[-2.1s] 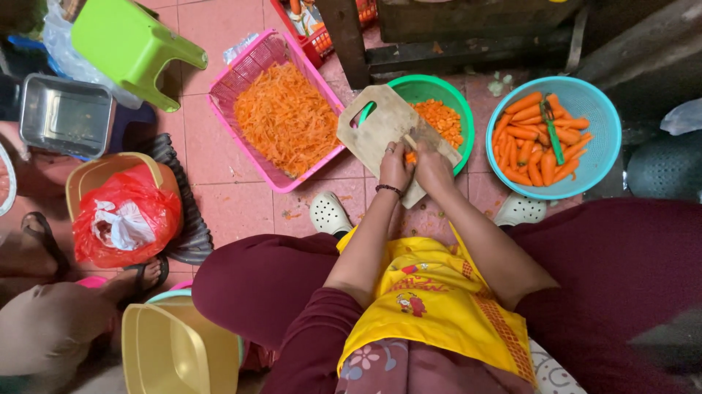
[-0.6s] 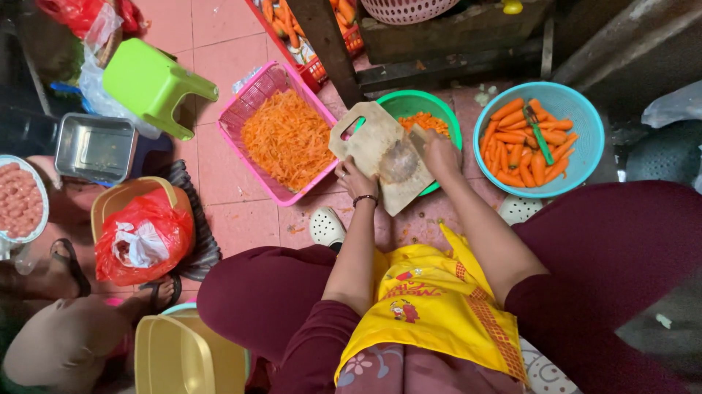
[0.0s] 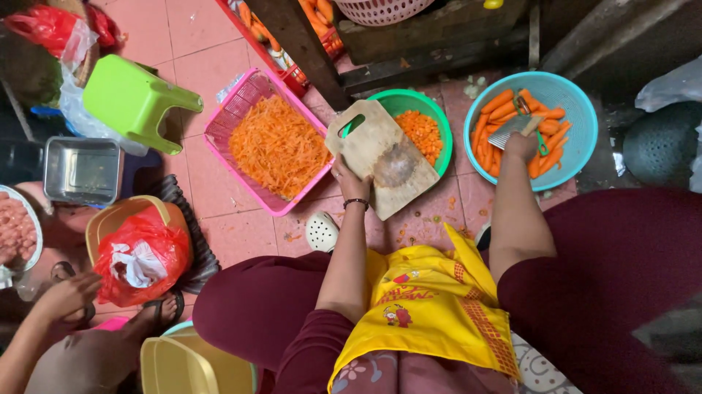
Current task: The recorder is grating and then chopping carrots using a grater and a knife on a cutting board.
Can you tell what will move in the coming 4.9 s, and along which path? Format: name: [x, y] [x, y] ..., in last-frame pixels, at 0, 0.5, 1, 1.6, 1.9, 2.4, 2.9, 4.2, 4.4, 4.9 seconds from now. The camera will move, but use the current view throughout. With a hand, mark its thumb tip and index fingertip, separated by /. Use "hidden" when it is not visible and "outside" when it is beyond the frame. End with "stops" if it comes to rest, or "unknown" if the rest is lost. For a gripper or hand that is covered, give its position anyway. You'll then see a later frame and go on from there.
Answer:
crinkle-cut knife with wooden handle: [513, 131] [503, 132] [431, 123] [416, 150] [408, 152] [410, 151] [442, 197] [395, 156] [391, 156] [389, 157]
peeled carrot: hidden hidden hidden [402, 169] [404, 167] [403, 168] [390, 166] [388, 165] stops
left hand: [372, 176]/[337, 152] [374, 175]/[341, 151] [376, 173]/[346, 151] [406, 180]/[399, 164] [403, 172]/[408, 163] [401, 176]/[404, 165] [390, 172]/[390, 161] stops
right hand: [516, 128]/[524, 123] [497, 128]/[503, 126] [432, 129]/[438, 122] [424, 164]/[427, 154] [417, 165]/[415, 149] [419, 165]/[418, 144] [444, 188]/[442, 185] [404, 168]/[406, 156] [399, 171]/[402, 160] [395, 173]/[393, 152]

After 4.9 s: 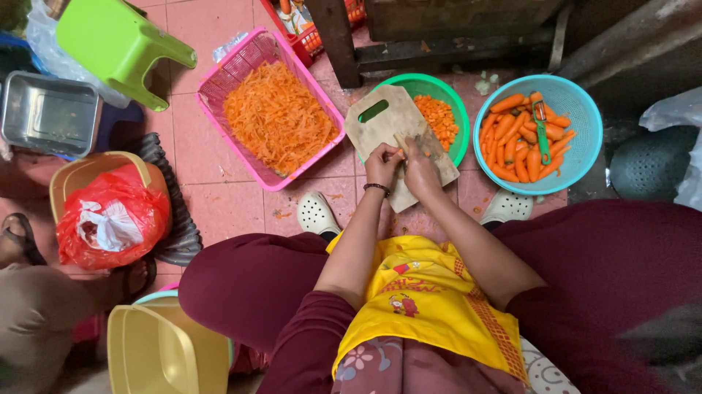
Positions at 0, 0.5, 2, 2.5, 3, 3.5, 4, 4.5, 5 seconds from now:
left hand: [402, 156]/[398, 154] [403, 167]/[397, 158] [392, 159]/[394, 157] [396, 165]/[397, 159] [389, 160]/[394, 156] [394, 170]/[396, 163] [393, 165]/[396, 162] [401, 169]/[396, 157] [398, 164]/[393, 161]
right hand: [409, 164]/[409, 142] [417, 163]/[411, 138] [410, 168]/[410, 147] [419, 163]/[421, 150] stops

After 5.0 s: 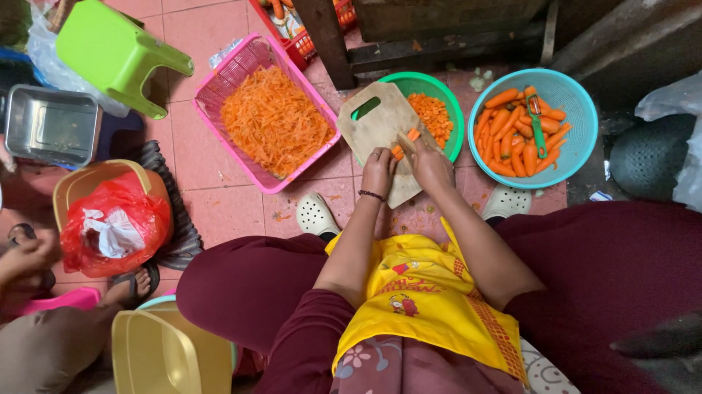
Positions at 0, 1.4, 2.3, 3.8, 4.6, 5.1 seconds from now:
crinkle-cut knife with wooden handle: [406, 146] [399, 146] [397, 143] [435, 131] [401, 142] [395, 142]
peeled carrot: [395, 155] [394, 151] [396, 159] [416, 145] [397, 156] [397, 156]
left hand: [397, 160]/[391, 157] [395, 159]/[392, 156] [404, 155]/[397, 155] [409, 130]/[414, 119] [394, 155]/[391, 150] [396, 155]/[392, 151]
right hand: [416, 156]/[415, 144] [409, 154]/[408, 143] [409, 153]/[403, 139] [435, 136]/[446, 129] [407, 153]/[407, 142] [400, 155]/[403, 144]

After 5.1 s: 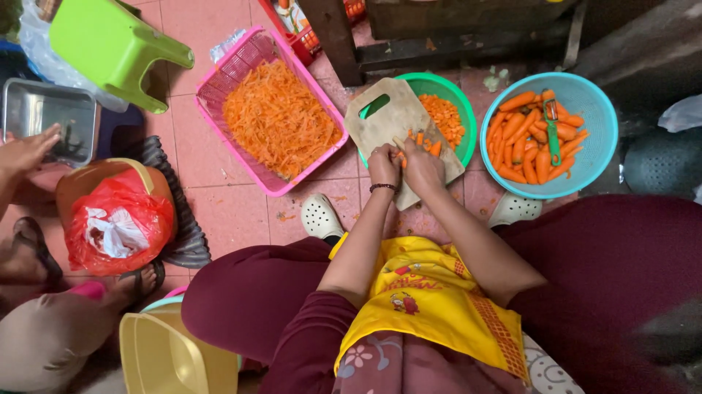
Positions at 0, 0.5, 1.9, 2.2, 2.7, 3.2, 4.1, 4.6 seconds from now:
crinkle-cut knife with wooden handle: [400, 147] [399, 147] [410, 148] [407, 149] [404, 150] [401, 152] [403, 149] [452, 135]
left hand: [400, 159]/[396, 155] [395, 159]/[393, 156] [403, 167]/[400, 157] [405, 166]/[403, 158] [403, 162]/[398, 158] [400, 163]/[397, 162] [394, 159]/[393, 160] [428, 150]/[426, 146]
right hand: [405, 161]/[408, 149] [410, 161]/[407, 150] [418, 162]/[420, 152] [415, 163]/[416, 153] [415, 165]/[412, 153] [410, 167]/[409, 153] [409, 164]/[411, 153] [456, 141]/[461, 132]

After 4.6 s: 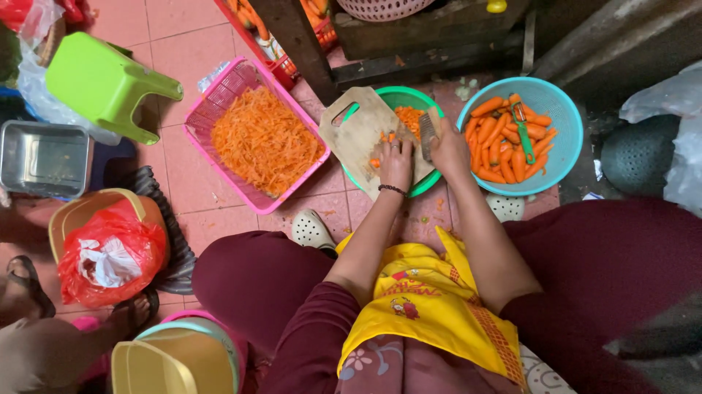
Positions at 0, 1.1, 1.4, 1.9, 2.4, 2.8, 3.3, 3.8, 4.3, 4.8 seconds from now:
crinkle-cut knife with wooden handle: [430, 134] [398, 140] [396, 135] [379, 149] [377, 151] [385, 146] [379, 149] [379, 152] [382, 151] [388, 142]
left hand: [410, 150]/[407, 146] [361, 155]/[360, 153] [377, 159]/[375, 156] [376, 161]/[374, 159] [378, 159]/[374, 156] [377, 158]/[374, 156] [380, 165]/[376, 161] [377, 163]/[375, 162] [376, 161]/[374, 158] [382, 166]/[376, 158]
right hand: [434, 139]/[439, 130] [405, 150]/[410, 141] [399, 143]/[402, 131] [387, 162]/[388, 151] [385, 163]/[385, 155] [393, 158]/[396, 153] [388, 160]/[388, 154] [389, 165]/[390, 157] [390, 163]/[393, 155] [394, 155]/[396, 146]

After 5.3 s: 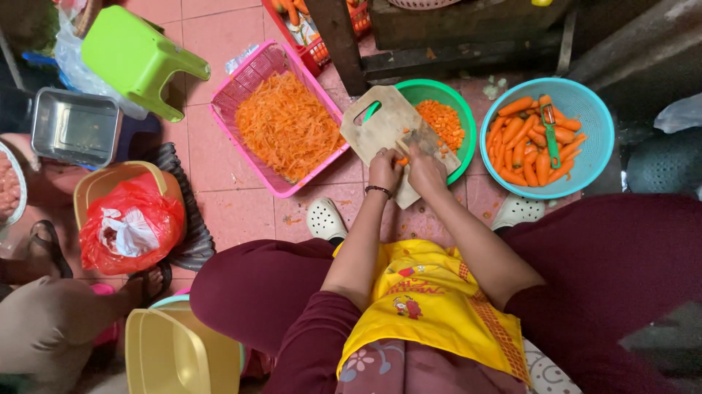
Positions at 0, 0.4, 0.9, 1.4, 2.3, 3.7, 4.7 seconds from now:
crinkle-cut knife with wooden handle: [404, 148] [404, 148] [409, 146] [441, 137] [408, 144] [396, 162] [405, 151]
left hand: [401, 165]/[400, 160] [398, 163]/[400, 160] [403, 160]/[399, 160] [412, 153]/[411, 143] [404, 166]/[397, 162] [397, 172]/[394, 150] [397, 163]/[394, 162]
right hand: [414, 164]/[415, 150] [412, 163]/[413, 156] [416, 161]/[418, 154] [448, 143]/[452, 136] [412, 157]/[417, 147] [412, 164]/[402, 161] [412, 166]/[414, 152]

